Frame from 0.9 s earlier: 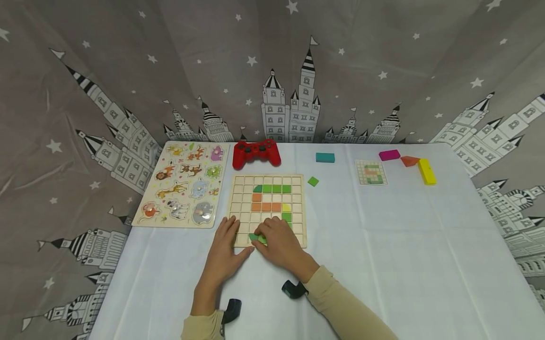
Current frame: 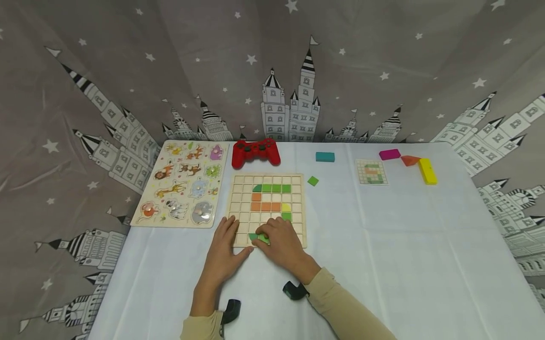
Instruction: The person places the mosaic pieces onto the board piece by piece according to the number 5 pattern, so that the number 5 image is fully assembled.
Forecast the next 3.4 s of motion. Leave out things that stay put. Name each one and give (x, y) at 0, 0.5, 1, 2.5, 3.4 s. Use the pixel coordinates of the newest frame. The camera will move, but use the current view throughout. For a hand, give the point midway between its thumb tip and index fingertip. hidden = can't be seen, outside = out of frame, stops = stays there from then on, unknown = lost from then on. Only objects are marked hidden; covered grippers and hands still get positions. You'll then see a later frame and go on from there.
light green square mosaic piece: (313, 180) (313, 180) (313, 180) (279, 212) (253, 227)
right hand: (246, 237) (289, 198) (305, 183) (269, 213) (245, 228)

